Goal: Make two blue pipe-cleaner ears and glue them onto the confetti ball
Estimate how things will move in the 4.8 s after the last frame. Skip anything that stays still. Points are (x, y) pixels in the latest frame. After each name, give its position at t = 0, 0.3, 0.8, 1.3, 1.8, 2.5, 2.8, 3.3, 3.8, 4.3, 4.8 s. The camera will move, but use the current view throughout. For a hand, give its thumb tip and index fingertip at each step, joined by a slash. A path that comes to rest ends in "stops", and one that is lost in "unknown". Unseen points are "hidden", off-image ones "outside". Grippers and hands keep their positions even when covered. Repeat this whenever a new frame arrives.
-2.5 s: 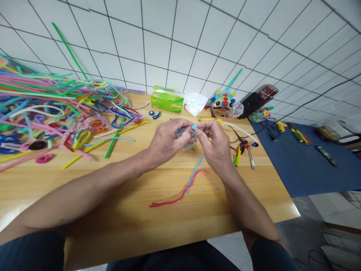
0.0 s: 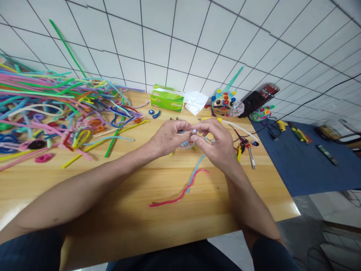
blue pipe-cleaner ear: (191, 134) (187, 135) (188, 134) (188, 140) (206, 168) (173, 173) (168, 163) (166, 153) (166, 157) stops
confetti ball with stripes: (185, 142) (185, 142) (185, 142) (185, 142) (185, 142) (185, 142) (183, 137) (182, 126) (159, 124) stops
pliers with yellow-green handles: (172, 150) (172, 150) (172, 150) (172, 150) (172, 150) (172, 150) (172, 150) (172, 150) (172, 150) (184, 121) (199, 129)
left hand: (197, 135)/(190, 138) (198, 126)/(191, 128) (198, 122)/(192, 126) (198, 125)/(193, 129) (217, 162)/(212, 157) (183, 167)/(176, 165) (175, 156)/(171, 156) (169, 146)/(165, 146) (170, 149)/(168, 151) (171, 152)/(168, 152) (173, 152)/(170, 152)
right hand: (191, 135)/(191, 132) (195, 130)/(191, 131) (196, 130)/(193, 131) (198, 135)/(195, 136) (214, 164)/(212, 164) (206, 153)/(208, 142) (187, 151)/(192, 124) (178, 143)/(188, 117) (173, 134)/(180, 118) (199, 126)/(202, 125) (202, 148)/(199, 141)

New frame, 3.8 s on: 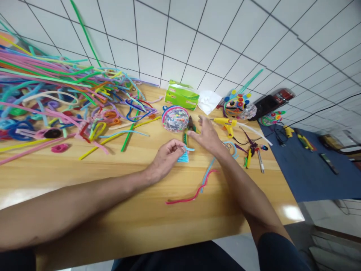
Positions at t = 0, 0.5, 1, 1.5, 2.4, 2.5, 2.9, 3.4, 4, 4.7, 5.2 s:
blue pipe-cleaner ear: (184, 156) (184, 157) (187, 159) (181, 152) (185, 159) (186, 159) (192, 159) (191, 163) (192, 166) (193, 157) (185, 154)
pliers with yellow-green handles: (190, 129) (208, 121) (230, 132) (237, 145) (207, 155) (203, 152) (203, 151) (203, 151) (203, 151) (203, 151) (209, 155)
left hand: (190, 148)/(185, 149) (191, 151)/(185, 151) (195, 152)/(188, 151) (190, 153)/(184, 150) (191, 153)/(187, 153) (191, 154)/(186, 153) (192, 159)/(190, 159) (188, 162)/(188, 166) (187, 164)/(184, 168) (194, 161)/(192, 159) (189, 155)/(185, 163)
right hand: (187, 133)/(194, 117) (215, 126)/(217, 125) (220, 149)/(216, 142) (238, 163)/(227, 153) (202, 161)/(205, 153) (193, 163)/(195, 154) (196, 155)/(193, 157) (192, 159)/(190, 161) (192, 161)/(190, 163) (198, 156)/(196, 157) (212, 163)/(216, 153)

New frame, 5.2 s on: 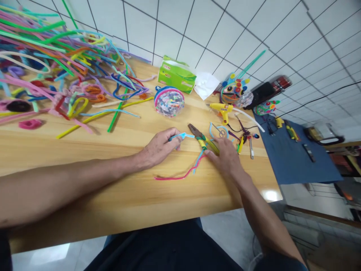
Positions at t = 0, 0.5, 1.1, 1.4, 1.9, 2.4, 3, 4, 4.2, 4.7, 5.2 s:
blue pipe-cleaner ear: (178, 136) (176, 133) (175, 129) (174, 124) (176, 134) (176, 138) (176, 136) (202, 106) (203, 103) (204, 103) (193, 115)
pliers with yellow-green handles: (204, 140) (209, 132) (218, 120) (209, 131) (197, 135) (197, 136) (195, 138) (200, 126) (200, 122) (203, 126) (209, 125)
left hand: (183, 137)/(178, 146) (181, 137)/(177, 141) (180, 132)/(176, 138) (181, 127)/(180, 129) (182, 139)/(184, 141) (183, 141)/(183, 145) (186, 139)/(182, 143) (205, 138)/(199, 134) (207, 134)/(200, 131) (214, 139)/(206, 131) (221, 142)/(215, 124)

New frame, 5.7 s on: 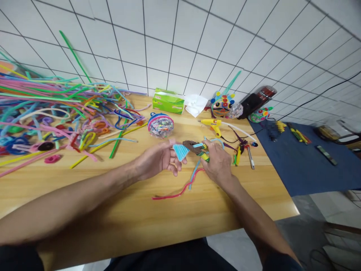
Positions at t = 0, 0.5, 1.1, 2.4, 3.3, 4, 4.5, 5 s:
blue pipe-cleaner ear: (180, 151) (178, 170) (171, 165) (176, 165) (182, 167) (180, 163) (179, 164) (179, 160)
pliers with yellow-green handles: (198, 150) (194, 157) (190, 155) (182, 148) stops
left hand: (181, 141)/(182, 155) (186, 160)/(182, 161) (179, 155)/(182, 157) (178, 157)/(178, 159) (177, 162)/(176, 166) (174, 160)/(173, 165) (175, 162)/(173, 167) (173, 158)/(173, 161)
right hand: (202, 156)/(201, 143) (204, 158)/(198, 143) (203, 156)/(196, 142) (183, 157)/(180, 160) (183, 159)/(182, 161) (183, 155)/(186, 162) (183, 159)/(188, 170) (194, 132)/(199, 140)

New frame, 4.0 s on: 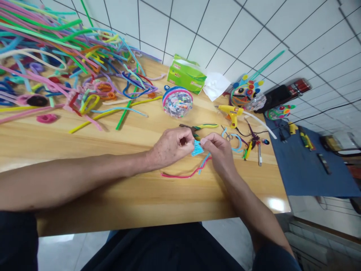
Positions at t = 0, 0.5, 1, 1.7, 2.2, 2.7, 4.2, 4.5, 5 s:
blue pipe-cleaner ear: (197, 148) (196, 149) (195, 144) (200, 141) (189, 146) (194, 149) stops
left hand: (191, 144)/(190, 148) (191, 145)/(188, 150) (189, 141)/(188, 144) (191, 134)/(191, 137) (186, 131)/(189, 135) (186, 132)/(189, 135) (186, 139)/(189, 141) (184, 150)/(183, 148) (184, 149)/(183, 147)
right hand: (201, 140)/(203, 147) (201, 144)/(205, 157) (214, 116)/(216, 126) (196, 140)/(194, 143) (191, 146)/(189, 148) (188, 153)/(185, 146) (193, 150)/(188, 146) (193, 150)/(189, 146) (193, 151)/(191, 146)

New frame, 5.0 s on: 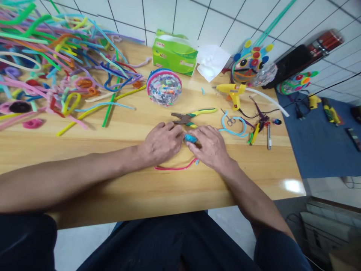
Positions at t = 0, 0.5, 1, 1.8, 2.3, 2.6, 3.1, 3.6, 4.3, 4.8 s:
blue pipe-cleaner ear: (191, 139) (189, 139) (190, 140) (190, 140) (188, 139) (190, 135) (191, 135) (191, 130) stops
left hand: (179, 139)/(179, 138) (178, 142)/(179, 142) (180, 145)/(182, 139) (182, 148)/(186, 137) (182, 145)/(182, 139) (184, 140)/(188, 128) (194, 125)/(184, 131) (191, 122)/(181, 131) (196, 132)/(183, 137) (193, 139)/(184, 144)
right hand: (189, 141)/(187, 136) (189, 145)/(185, 141) (189, 145)/(189, 139) (188, 143)/(187, 139) (188, 143)/(187, 138) (196, 136)/(192, 138) (195, 131)/(193, 137) (188, 136)/(192, 136) (197, 126)/(198, 135) (193, 129)/(196, 138)

